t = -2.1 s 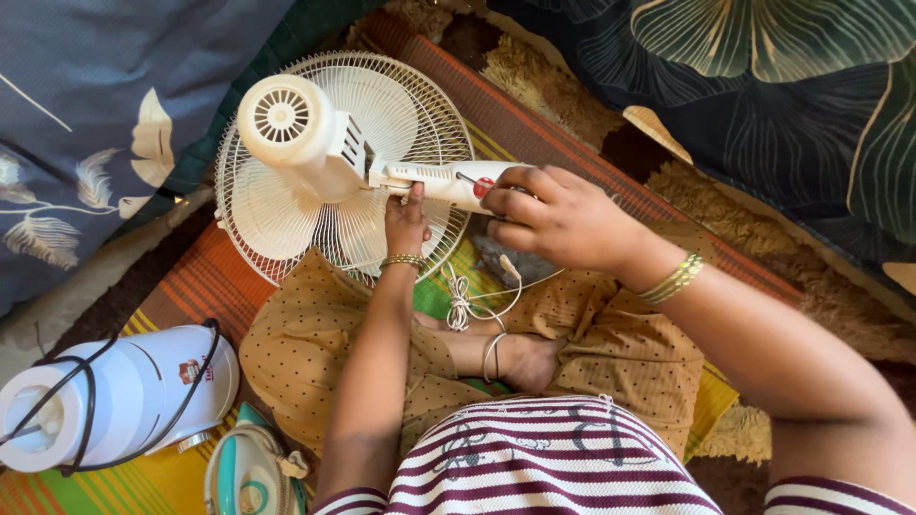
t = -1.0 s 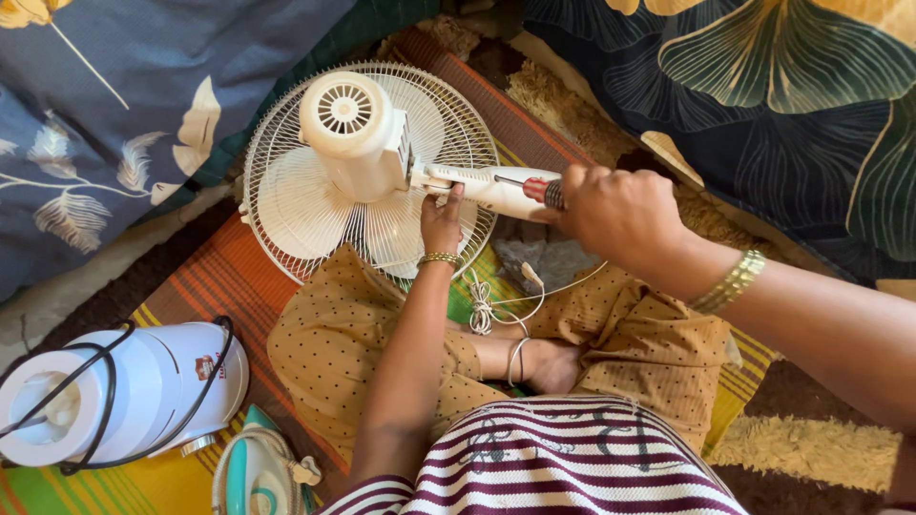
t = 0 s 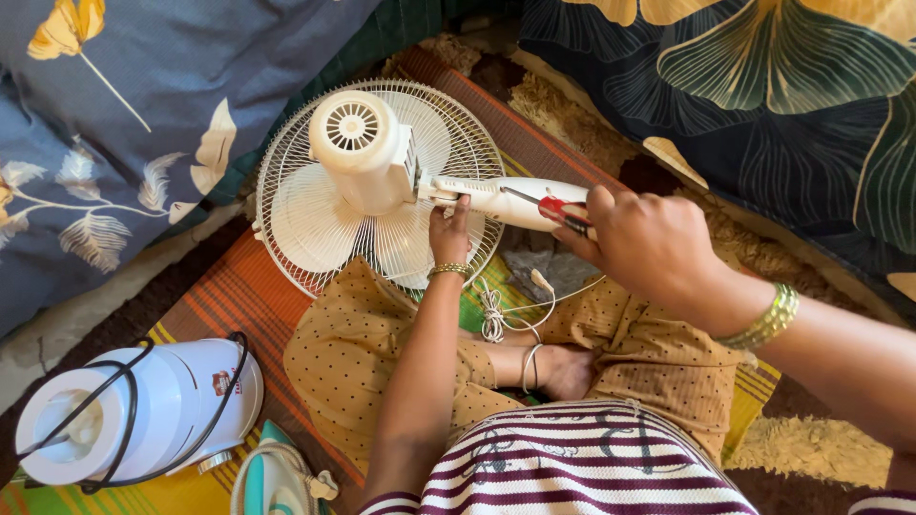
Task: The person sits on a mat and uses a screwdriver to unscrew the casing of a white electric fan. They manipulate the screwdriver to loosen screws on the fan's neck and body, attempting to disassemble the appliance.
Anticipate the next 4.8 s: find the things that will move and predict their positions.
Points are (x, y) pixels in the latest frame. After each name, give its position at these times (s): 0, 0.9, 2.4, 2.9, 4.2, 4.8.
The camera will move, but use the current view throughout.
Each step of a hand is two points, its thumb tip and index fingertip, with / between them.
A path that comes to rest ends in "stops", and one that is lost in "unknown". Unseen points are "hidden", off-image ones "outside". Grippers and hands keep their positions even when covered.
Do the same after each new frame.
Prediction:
red-handled screwdriver: (554, 210) (551, 205) (543, 191) (543, 190) (525, 208) (530, 202)
left hand: (468, 195)/(453, 195) (465, 200)/(454, 201) (468, 203)/(451, 197) (487, 223)/(467, 222) (528, 234)/(532, 196) (526, 225)/(532, 188)
right hand: (559, 235)/(614, 220) (557, 231)/(607, 223) (580, 235)/(554, 209) (573, 199)/(567, 195) (536, 256)/(553, 247) (540, 207)/(548, 213)

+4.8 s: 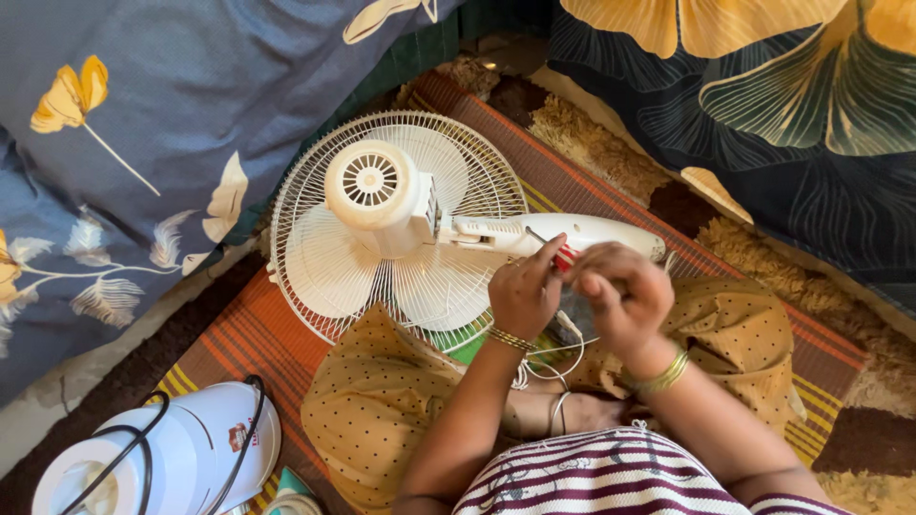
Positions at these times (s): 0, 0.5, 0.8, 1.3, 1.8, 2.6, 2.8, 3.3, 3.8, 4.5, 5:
red-handled screwdriver: (563, 257) (566, 263) (567, 250) (576, 243) (572, 241) (558, 225) (560, 227) (571, 225) (580, 232) (571, 231) (584, 233)
left hand: (553, 270)/(562, 234) (566, 275)/(566, 242) (550, 257)/(536, 231) (566, 291)/(570, 284) (554, 266)/(558, 262) (536, 261)/(530, 207) (536, 226)/(539, 211) (544, 241)/(543, 210) (531, 224)/(538, 219) (531, 225)/(536, 220) (536, 238)/(540, 206)
right hand: (581, 284)/(586, 282) (571, 290)/(590, 279) (619, 268)/(615, 239) (614, 242)/(600, 243) (581, 238)/(616, 212) (621, 278)/(573, 273) (603, 278)/(561, 252) (606, 258)/(589, 232) (596, 263)/(636, 213) (584, 251)/(617, 231) (569, 276)/(600, 215)

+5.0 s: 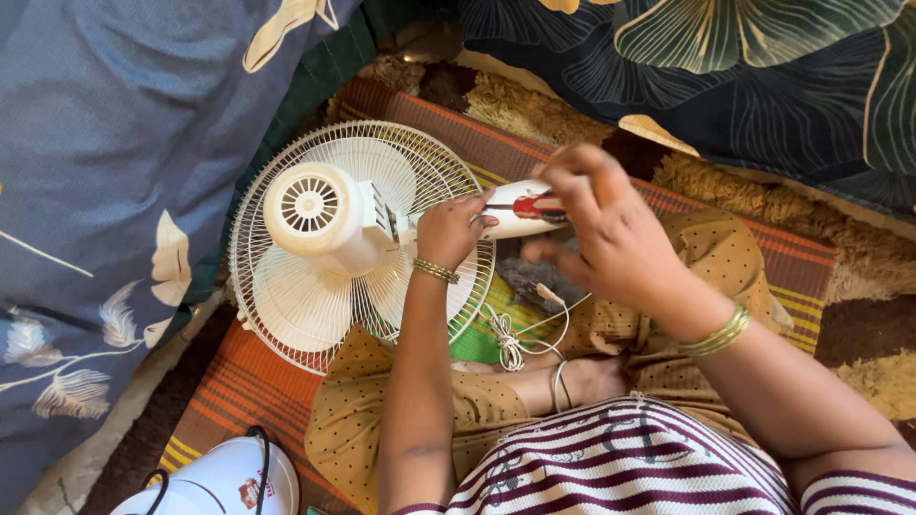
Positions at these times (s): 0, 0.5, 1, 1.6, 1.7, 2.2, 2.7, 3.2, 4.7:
red-handled screwdriver: (530, 207) (517, 218) (533, 219) (560, 221) (560, 220) (557, 221) (591, 260) (581, 275) (570, 284)
white electric fan: (385, 235) (385, 238) (384, 238) (386, 235) (386, 234) (388, 230) (389, 214) (396, 221) (394, 236)
left hand: (499, 221)/(493, 188) (498, 214)/(492, 203) (506, 226)/(491, 200) (506, 235)/(491, 194) (506, 235)/(491, 195) (502, 251)/(480, 187) (484, 250)/(460, 191) (475, 251)/(454, 207) (470, 243)/(457, 206)
right hand: (527, 254)/(541, 186) (543, 267)/(523, 234) (585, 257)/(547, 235) (621, 263)/(578, 239) (618, 261)/(578, 237) (618, 260)/(573, 236) (666, 303)/(628, 290) (628, 321)/(615, 310) (601, 331)/(589, 315)

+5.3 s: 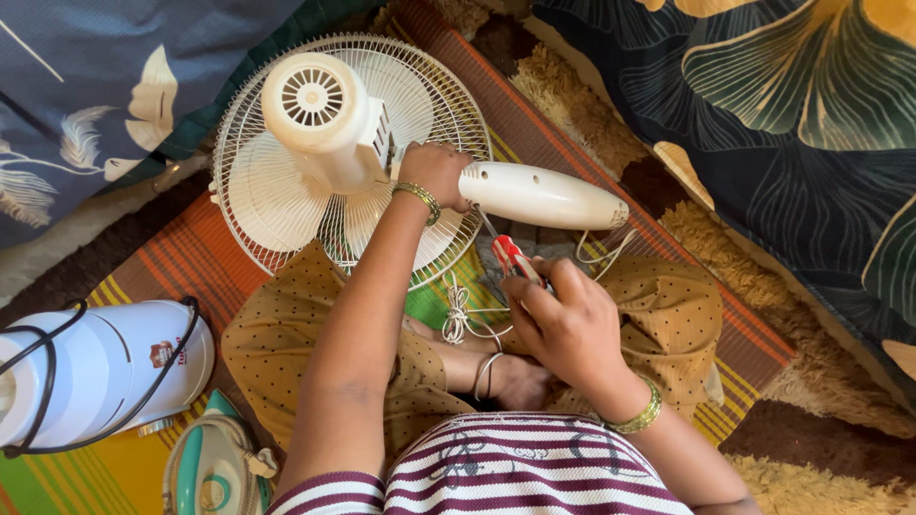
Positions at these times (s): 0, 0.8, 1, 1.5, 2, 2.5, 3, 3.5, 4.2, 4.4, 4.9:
red-handled screwdriver: (508, 253) (492, 246) (501, 236) (511, 260) (502, 267) (512, 266) (513, 265) (502, 267) stops
right hand: (515, 302)/(510, 283) (511, 305)/(484, 263) (494, 257)/(526, 249) (516, 308)/(522, 275) (525, 327)/(507, 286) (500, 304)/(532, 259) (503, 294)/(550, 295) (513, 322)/(511, 287) (517, 324)/(521, 295) (493, 308)/(530, 304) (508, 313)/(513, 286)

